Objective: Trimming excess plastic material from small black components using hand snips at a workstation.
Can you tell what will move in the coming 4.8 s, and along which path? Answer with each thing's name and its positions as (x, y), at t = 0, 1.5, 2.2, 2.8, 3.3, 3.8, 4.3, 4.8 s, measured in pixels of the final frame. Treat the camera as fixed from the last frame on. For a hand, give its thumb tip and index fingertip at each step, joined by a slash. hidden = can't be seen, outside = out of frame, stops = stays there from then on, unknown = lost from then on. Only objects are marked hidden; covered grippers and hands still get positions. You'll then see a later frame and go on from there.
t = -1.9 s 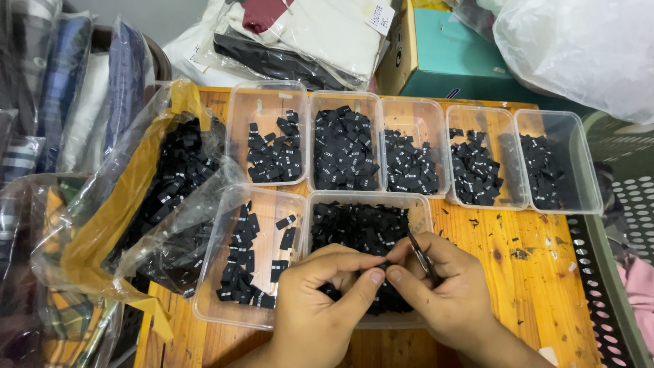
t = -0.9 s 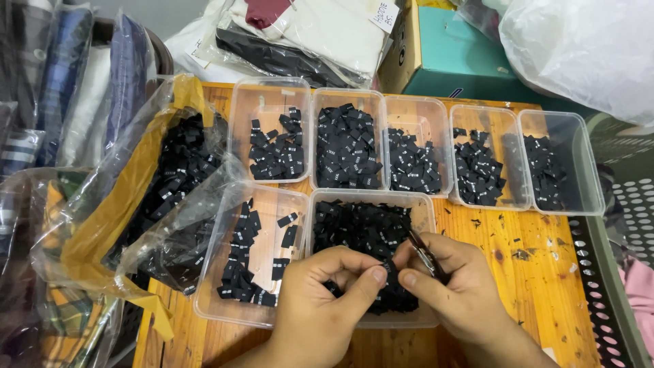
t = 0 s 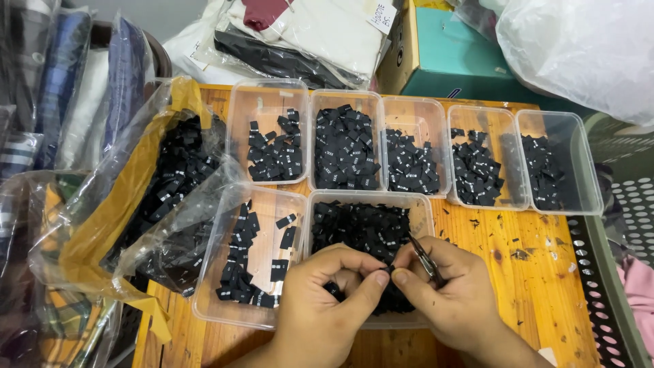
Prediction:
black metal thread snips: (425, 261) (417, 248) (396, 158) (385, 273) (416, 243) (413, 247) (420, 259) (421, 278)
small black size label: (389, 270) (386, 262) (377, 154) hidden hidden hidden hidden hidden
small black size label: (334, 290) (333, 284) (316, 264) (340, 272) (373, 258) (365, 260) (368, 272) (368, 258)
left hand: (383, 273)/(383, 273) (379, 268)/(379, 268) (283, 235)/(327, 222) (293, 244)/(350, 218) (370, 263)/(371, 244) (351, 257)/(359, 248) (349, 262)/(366, 255) (370, 269)/(366, 250)
right hand: (397, 272)/(400, 274) (394, 261)/(398, 265) (383, 161)/(377, 151) (360, 284)/(349, 261) (378, 260)/(387, 260) (376, 264)/(380, 269) (374, 272)/(378, 274) (378, 279)/(380, 269)

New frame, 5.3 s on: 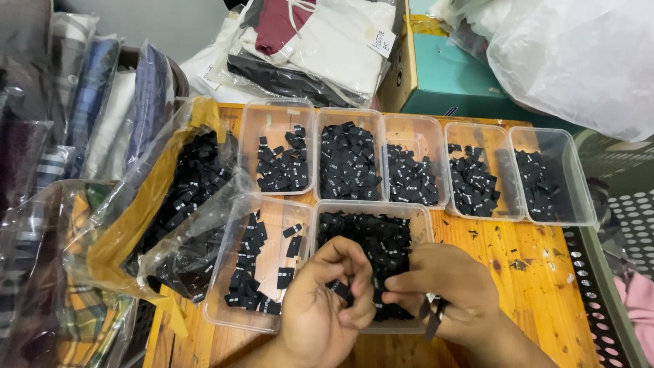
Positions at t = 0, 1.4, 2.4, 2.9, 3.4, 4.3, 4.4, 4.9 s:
black metal thread snips: (434, 310) (422, 264) (413, 262) (408, 259) (406, 264) (374, 273) stops
small black size label: hidden (386, 281) (391, 281) (391, 280) (392, 287) (350, 265) stops
small black size label: (340, 290) hidden (339, 299) (335, 298) (340, 299) (313, 292) stops
left hand: (344, 269)/(359, 264) (390, 287)/(384, 267) (385, 281)/(387, 285) (382, 281)/(383, 281) (384, 284)/(389, 289) (341, 263)/(344, 258) (343, 264)/(346, 262) (344, 266)/(350, 266)
right hand: (386, 297)/(390, 286) (395, 282)/(397, 280) (395, 280)/(399, 285) (397, 283)/(400, 282) (397, 288)/(406, 289) (384, 290)/(369, 285) (382, 290)/(370, 283) (376, 292)/(366, 283)

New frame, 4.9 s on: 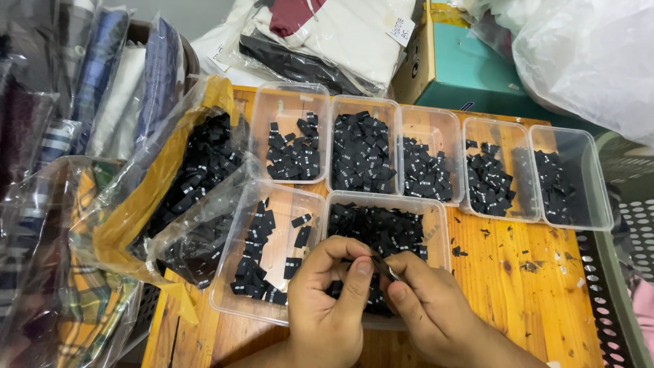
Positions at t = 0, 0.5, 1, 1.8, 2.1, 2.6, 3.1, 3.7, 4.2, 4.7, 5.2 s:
black metal thread snips: (388, 271) (390, 272) (390, 274) (395, 275) (396, 275) (396, 276) (427, 259) (431, 240) (424, 242) (434, 259) (426, 161)
small black size label: (372, 261) (371, 261) (371, 260) (376, 263) (377, 263) (379, 265) (392, 262) (399, 265) (384, 260) (399, 274) (397, 159)
small black size label: (333, 289) (332, 289) (331, 289) (334, 291) (333, 291) (332, 292) (338, 294) (347, 289) (342, 285) (351, 287) (331, 263)
left hand: (365, 260)/(371, 260) (366, 260)/(369, 260) (365, 260)/(367, 258) (371, 265)/(374, 263) (370, 265)/(373, 263) (370, 264)/(372, 264) (389, 273)/(384, 252) (400, 278)/(395, 259) (383, 265)/(381, 265) (402, 281)/(391, 280) (310, 233)/(344, 234)
right hand: (393, 288)/(381, 277) (394, 288)/(380, 275) (391, 289)/(379, 274) (396, 291)/(385, 274) (394, 292)/(384, 274) (397, 291)/(384, 275) (410, 277)/(403, 263) (415, 256)/(415, 270) (411, 260)/(398, 254) (407, 273)/(409, 275) (403, 163)/(402, 162)

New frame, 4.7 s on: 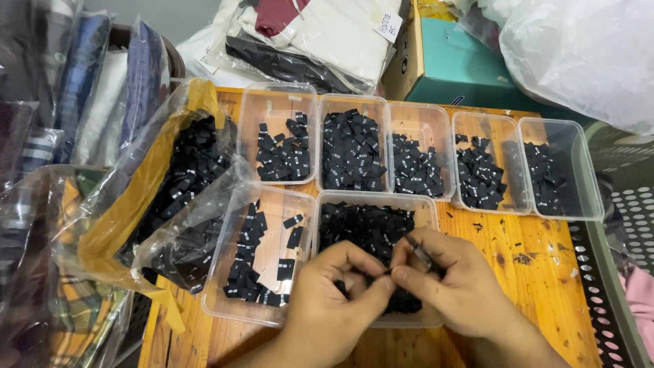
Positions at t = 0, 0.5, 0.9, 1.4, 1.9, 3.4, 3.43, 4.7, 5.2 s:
black metal thread snips: (423, 256) (413, 157) (417, 243) (375, 296) (406, 238) (416, 277) (419, 273) (416, 269) (389, 274)
small black size label: (388, 272) (384, 157) hidden hidden hidden hidden hidden hidden hidden
small black size label: (340, 287) (318, 264) (321, 268) (329, 273) (368, 252) (380, 267) (381, 269) (370, 257) (364, 263)
small black size label: hidden (319, 283) (322, 288) (331, 294) (329, 277) (332, 290) (333, 291) (327, 289) (321, 292)
left hand: (392, 279)/(381, 279) (296, 235)/(331, 235) (283, 240)/(340, 214) (293, 240)/(352, 218) (364, 273)/(363, 250) (385, 279)/(383, 261) (387, 282)/(383, 263) (368, 264)/(374, 249) (359, 263)/(365, 261)
right hand: (396, 271)/(399, 273) (390, 160)/(389, 160) (382, 248)/(373, 227) (352, 298)/(340, 276) (382, 260)/(384, 264) (417, 289)/(396, 276) (422, 287)/(399, 275) (430, 269)/(391, 271) (397, 288)/(386, 292)

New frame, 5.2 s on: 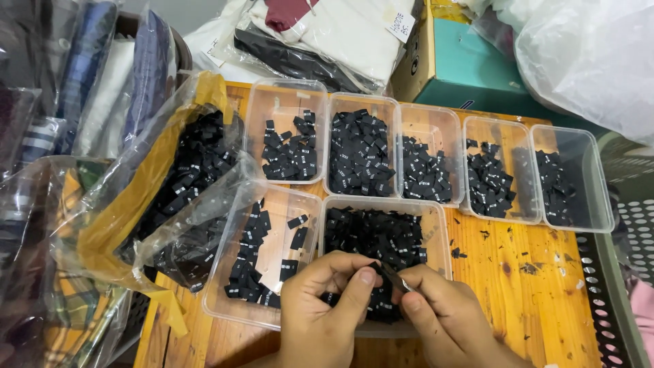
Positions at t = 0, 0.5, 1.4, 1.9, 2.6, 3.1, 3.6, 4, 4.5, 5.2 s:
left hand: (370, 270)/(376, 268) (376, 274)/(377, 272) (377, 276)/(375, 272) (379, 277)/(379, 274) stops

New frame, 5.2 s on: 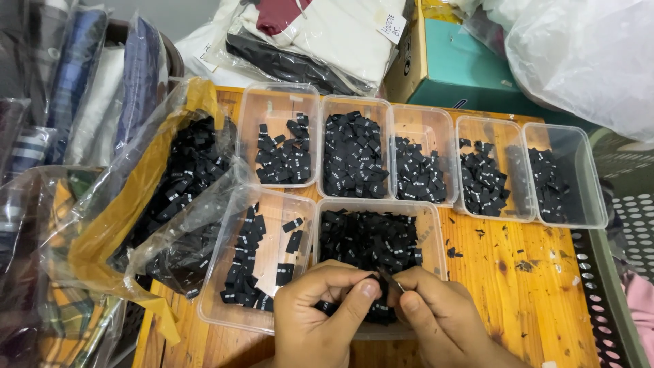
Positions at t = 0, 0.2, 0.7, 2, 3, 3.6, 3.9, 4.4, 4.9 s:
black metal thread snips: (394, 285) (392, 287) (394, 287) (425, 264) (431, 285) (423, 284) (409, 286) stops
small black size label: (377, 280) (375, 280) (377, 280) (388, 301) (395, 299) (384, 284) (382, 277) stops
small black size label: (326, 307) (325, 307) (325, 307) (337, 311) (346, 320) (334, 307) (327, 302) stops
left hand: (374, 282)/(374, 280) (373, 282)/(374, 279) (372, 282)/(372, 279) (382, 301)/(369, 305) (404, 319)/(385, 282) (382, 286)/(380, 283) (378, 280)/(381, 270) (376, 282)/(379, 274) (375, 283)/(378, 278)
right hand: (405, 297)/(391, 305) (401, 298)/(387, 303) (409, 296)/(394, 304) (420, 285)/(401, 270) (403, 295)/(402, 294) (446, 294)/(402, 282) (414, 299)/(393, 291) (406, 300)/(393, 293) (405, 301)/(390, 291)

